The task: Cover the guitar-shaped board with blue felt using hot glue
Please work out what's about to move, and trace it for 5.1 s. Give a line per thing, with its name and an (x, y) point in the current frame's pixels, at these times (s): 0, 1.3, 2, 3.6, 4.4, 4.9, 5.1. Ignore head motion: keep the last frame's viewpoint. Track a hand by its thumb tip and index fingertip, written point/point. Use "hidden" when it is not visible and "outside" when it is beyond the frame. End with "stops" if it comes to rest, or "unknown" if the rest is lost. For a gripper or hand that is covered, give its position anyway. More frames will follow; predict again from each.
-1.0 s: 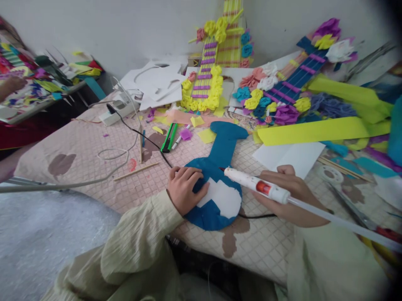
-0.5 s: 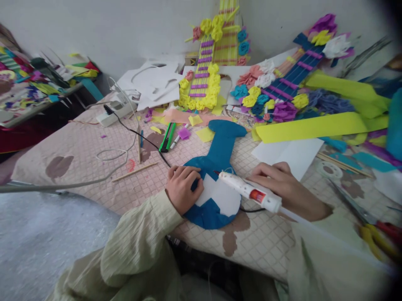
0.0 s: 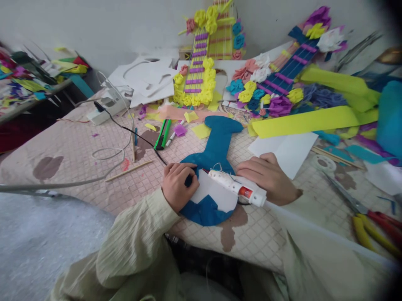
white hot glue gun: (240, 188) (231, 186) (230, 186) (278, 161) (278, 167) stops
thin wooden stick: (129, 171) (129, 171) (129, 171) (129, 171) (121, 174) (157, 142) (182, 120)
right hand: (241, 180)/(239, 179) (234, 177)/(237, 182) (232, 180)/(239, 185) (276, 166)/(280, 173) (125, 170)/(129, 165) (127, 151)/(130, 149) (184, 138)/(181, 133)

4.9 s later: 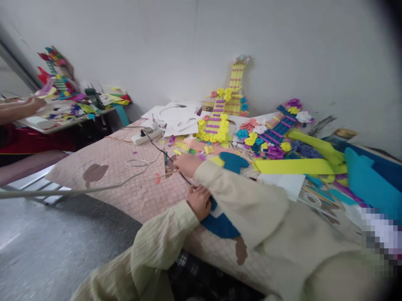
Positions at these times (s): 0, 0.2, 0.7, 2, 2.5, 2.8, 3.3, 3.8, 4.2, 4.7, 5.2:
thin wooden stick: (197, 165) (219, 154) (225, 206) (225, 211) (227, 209) (230, 208) (233, 205) (240, 204) (231, 204) (232, 202) (241, 203)
right hand: (175, 168)/(175, 167) (221, 165)/(218, 162) (233, 223)/(225, 211) (227, 225)/(222, 210) (233, 222)/(226, 210) (238, 219)/(231, 210) (246, 216)/(237, 208) (251, 215)/(246, 215) (242, 212)/(236, 213) (246, 210)/(239, 209) (251, 212)/(245, 211)

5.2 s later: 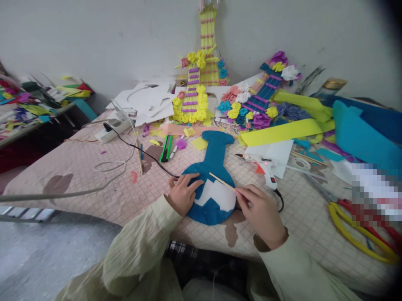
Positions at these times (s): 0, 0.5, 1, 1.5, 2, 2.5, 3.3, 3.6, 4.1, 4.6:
guitar-shaped board covered in blue felt: (211, 179) (211, 179) (211, 179) (211, 179) (211, 179) (211, 179) (211, 179) (210, 182) (221, 169) (242, 155)
white hot glue gun: (263, 166) (263, 166) (263, 166) (263, 166) (263, 166) (263, 166) (263, 165) (266, 165) (305, 133) (305, 134)
thin wooden stick: (226, 185) (221, 188) (221, 190) (222, 188) (239, 189) (219, 212) (184, 160) stops
left hand: (192, 189)/(203, 184) (191, 189)/(203, 184) (200, 193)/(204, 185) (200, 194)/(205, 184) (198, 191)/(199, 178) (225, 228)/(228, 232) (185, 166)/(183, 164) (193, 185)/(187, 169) (201, 169)/(195, 154) (224, 152)/(218, 144)
right hand: (237, 194)/(231, 193) (235, 195)/(229, 196) (236, 197)/(230, 197) (236, 196)/(230, 196) (257, 205)/(253, 201) (226, 243)/(220, 243) (261, 182)/(271, 189) (267, 173)/(274, 184) (274, 154)/(280, 154) (275, 145)/(279, 146)

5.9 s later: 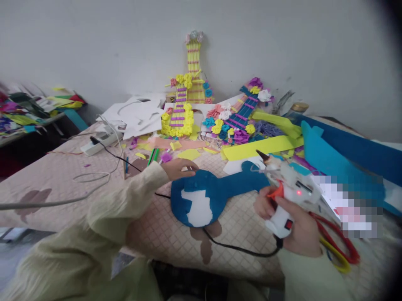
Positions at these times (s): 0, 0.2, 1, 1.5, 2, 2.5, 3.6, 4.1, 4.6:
white hot glue gun: (290, 189) (258, 163) (237, 169) (229, 175) (223, 175) (223, 177) (219, 175) stops
left hand: (196, 173)/(199, 170) (201, 185)/(205, 173) (199, 179)/(199, 182) (199, 180)/(194, 181) (198, 181)/(193, 184) (196, 182)/(196, 185) stops
right hand: (275, 196)/(266, 197) (247, 167)/(241, 170) (229, 176)/(227, 178) (223, 183)/(223, 192) (216, 184)/(220, 191) (217, 186)/(219, 194) (214, 183)/(220, 192) stops

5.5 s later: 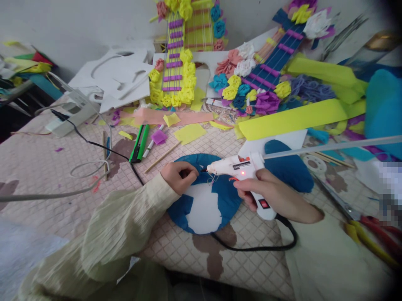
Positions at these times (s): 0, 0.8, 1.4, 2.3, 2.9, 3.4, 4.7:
white hot glue gun: (243, 170) (250, 168) (255, 167) (283, 152) (290, 144) (303, 145) (306, 150)
thin wooden stick: (162, 157) (162, 157) (162, 157) (162, 157) (163, 151) (190, 167) (198, 165)
left hand: (194, 173)/(198, 176) (194, 173)/(198, 177) (194, 174)/(198, 177) (199, 175)/(205, 171) (170, 154)/(172, 151) (186, 165)/(189, 164) (199, 192)/(204, 168)
right hand: (233, 182)/(246, 197) (239, 182)/(252, 197) (243, 179)/(257, 195) (266, 155)/(258, 164) (267, 146)/(268, 154) (282, 148)/(279, 158) (283, 154)/(282, 167)

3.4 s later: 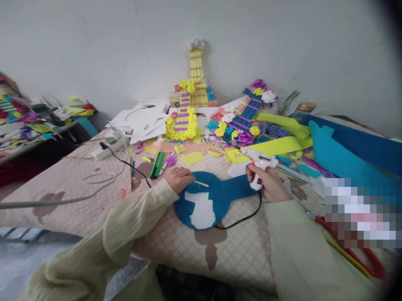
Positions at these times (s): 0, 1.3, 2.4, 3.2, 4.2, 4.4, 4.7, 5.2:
thin wooden stick: (193, 181) (199, 178) (203, 177) (201, 178) (197, 183) (196, 185) (193, 185) (182, 169)
left hand: (191, 179)/(193, 179) (200, 198)/(203, 182) (205, 188)/(208, 180) (201, 191)/(206, 181) (194, 181)/(197, 183) (194, 182)/(196, 183) (191, 181)/(191, 183) (188, 171)/(188, 172)
right hand: (249, 166)/(249, 172) (249, 169)/(251, 178) stops

